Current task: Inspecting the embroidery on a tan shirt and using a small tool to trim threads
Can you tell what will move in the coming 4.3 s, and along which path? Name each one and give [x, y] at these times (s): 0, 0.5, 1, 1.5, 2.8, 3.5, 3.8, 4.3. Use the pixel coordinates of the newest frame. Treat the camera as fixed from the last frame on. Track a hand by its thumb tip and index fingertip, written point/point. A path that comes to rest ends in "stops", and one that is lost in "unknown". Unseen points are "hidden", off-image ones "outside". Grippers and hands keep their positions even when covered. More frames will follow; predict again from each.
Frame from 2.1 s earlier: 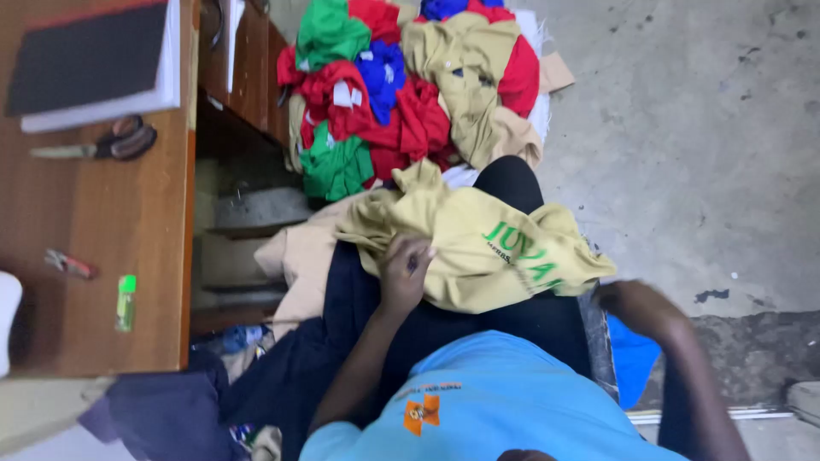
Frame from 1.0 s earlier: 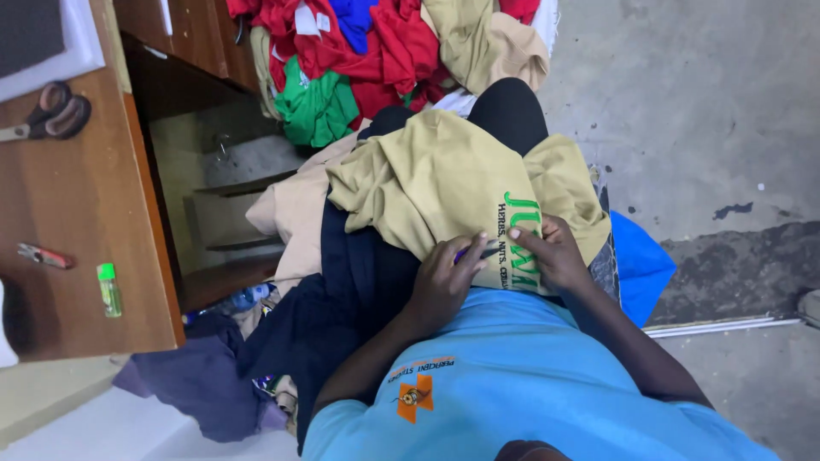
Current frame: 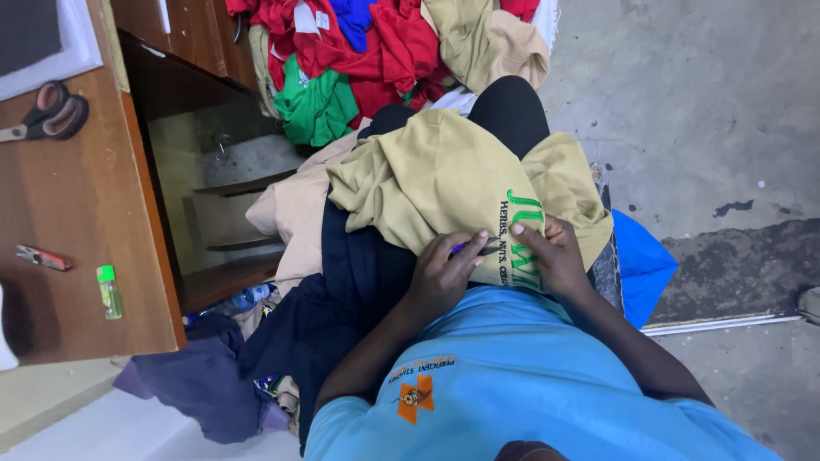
left hand: [482, 256]/[489, 230] [477, 262]/[487, 235] [474, 258]/[487, 242] [471, 248]/[478, 230] [480, 259]/[482, 242] [471, 253]/[469, 229] [492, 265]/[492, 243] [485, 255]/[487, 231]
right hand: [506, 220]/[513, 233] [511, 229]/[519, 246] [506, 229]/[515, 247] [504, 228]/[503, 235] [505, 220]/[500, 221] [507, 264]/[505, 267] [521, 188]/[505, 197] [509, 190]/[498, 202]

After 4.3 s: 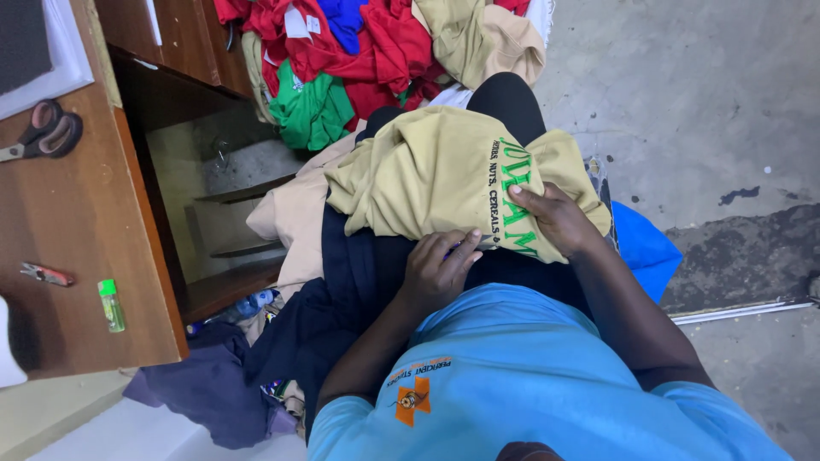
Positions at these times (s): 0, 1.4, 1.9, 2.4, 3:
tan shirt with green embroidered lettering: [461, 182] [461, 183] [456, 184] [446, 212] [454, 214]
purple thread snips: [468, 245] [471, 244] [455, 225] [476, 253] [464, 254]
left hand: [480, 253]/[481, 229] [482, 243]/[487, 229] [459, 231]/[455, 207] [495, 261]/[495, 242] [476, 261]/[477, 240]
right hand: [501, 186]/[491, 199] [506, 193]/[494, 200] [517, 262]/[516, 263] [505, 234]/[503, 227] [522, 212]/[515, 210]

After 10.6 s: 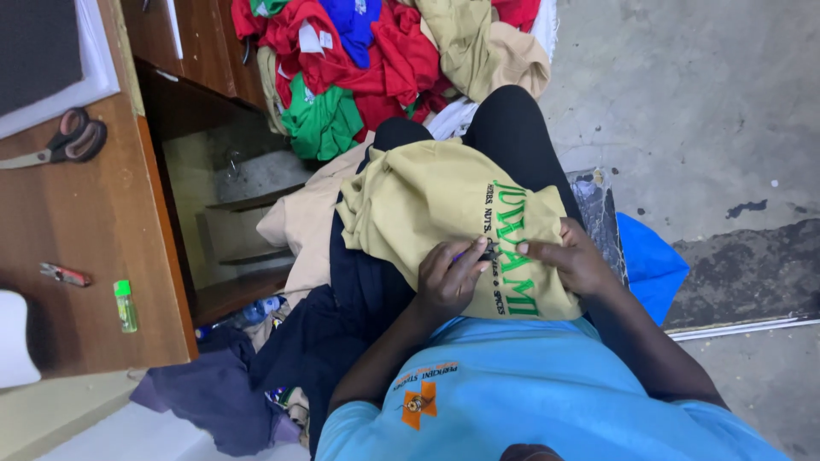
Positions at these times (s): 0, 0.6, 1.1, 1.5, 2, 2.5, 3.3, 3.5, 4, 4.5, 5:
purple thread snips: [474, 255] [473, 252] [472, 250] [477, 251] [447, 293] [477, 239] [469, 249] [476, 243] [491, 237] [486, 232] [483, 233]
left hand: [489, 260]/[488, 236] [487, 257]/[489, 243] [484, 253]/[488, 239] [484, 253]/[485, 231] [472, 299]/[489, 291] [481, 241]/[491, 215] [471, 263]/[481, 224] [485, 250]/[479, 219] [491, 243]/[489, 223] [486, 239]/[484, 217] [484, 239]/[481, 217]
right hand: [515, 246]/[516, 244] [517, 246]/[517, 245] [519, 251]/[517, 248] [526, 253]/[525, 242] [522, 281]/[498, 269] [523, 228]/[507, 215] [510, 216]/[505, 221] [517, 217]/[522, 230] [513, 207]/[508, 211] [512, 205]/[504, 216] [510, 205]/[502, 216]

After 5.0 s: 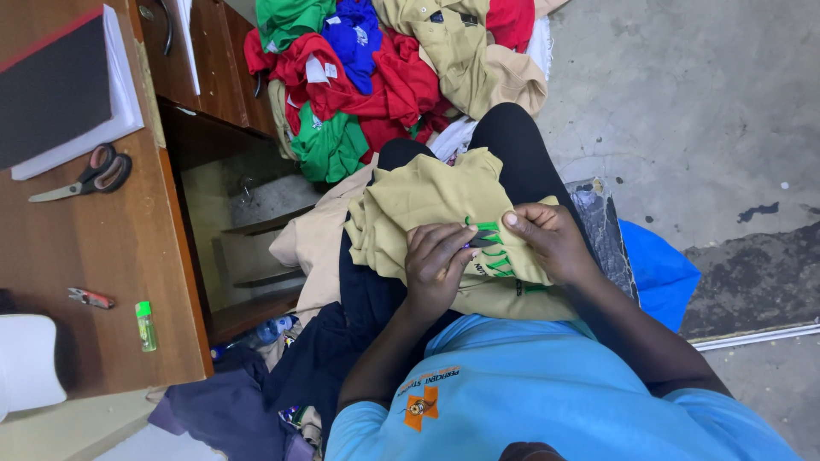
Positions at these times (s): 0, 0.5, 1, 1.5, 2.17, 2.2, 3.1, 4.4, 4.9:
purple thread snips: [478, 242] [479, 247] [473, 241] [475, 240] [482, 258] [482, 257] [478, 254] [478, 249] [480, 311]
left hand: [479, 248]/[475, 227] [481, 254]/[482, 233] [475, 247]/[470, 231] [477, 247]/[475, 232] [488, 261]/[482, 238] [488, 260]/[482, 236] [491, 260]/[488, 236] [483, 253]/[481, 230] [509, 314]/[512, 315]
right hand: [504, 215]/[497, 226] [497, 223]/[492, 233] [498, 223]/[495, 235] [501, 221]/[497, 232] [509, 227]/[500, 229] [510, 226]/[502, 231] [511, 227]/[513, 242] [513, 208]/[515, 230] [507, 196]/[510, 214]

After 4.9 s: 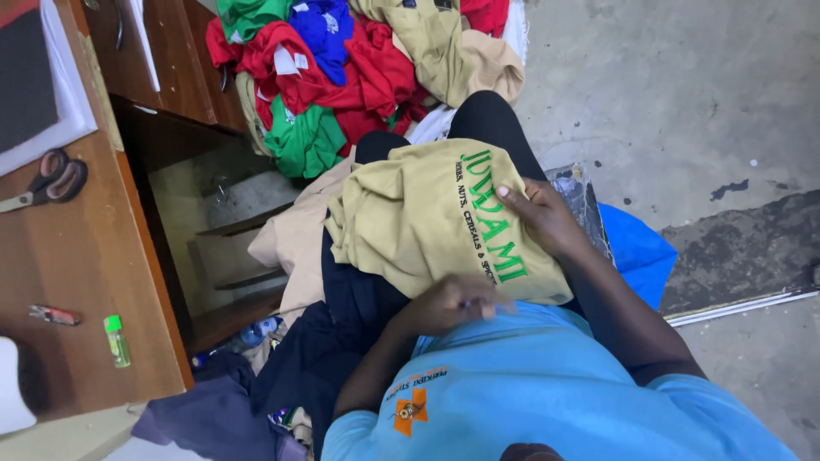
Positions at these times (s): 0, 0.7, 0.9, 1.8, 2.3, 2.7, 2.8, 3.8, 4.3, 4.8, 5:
tan shirt with green embroidered lettering: [448, 220] [456, 220] [450, 216] [443, 216] [443, 214] [442, 215] [441, 214] [444, 223] [438, 240] [456, 153] [471, 200]
purple thread snips: [466, 305] [451, 229] [492, 243] [497, 281] [494, 280] [492, 283] [491, 281] [417, 251] hidden hidden hidden
left hand: [496, 308]/[499, 307] [476, 214]/[484, 202] [501, 248]/[502, 223] [501, 286]/[499, 263] [500, 284]/[498, 263] [499, 284]/[496, 262] [500, 284]/[496, 263] [437, 245]/[432, 229] [379, 156]/[388, 152] [512, 279]/[516, 256] [569, 315]/[583, 318]
right hand: [490, 186]/[493, 204] [493, 243]/[513, 254] [513, 236]/[523, 234] [507, 249]/[510, 242] [507, 247]/[510, 241] [501, 247]/[504, 242] [500, 246]/[504, 242] [489, 280]/[482, 268] [474, 254]/[466, 257] [550, 69]/[536, 71] [586, 99]/[570, 101]

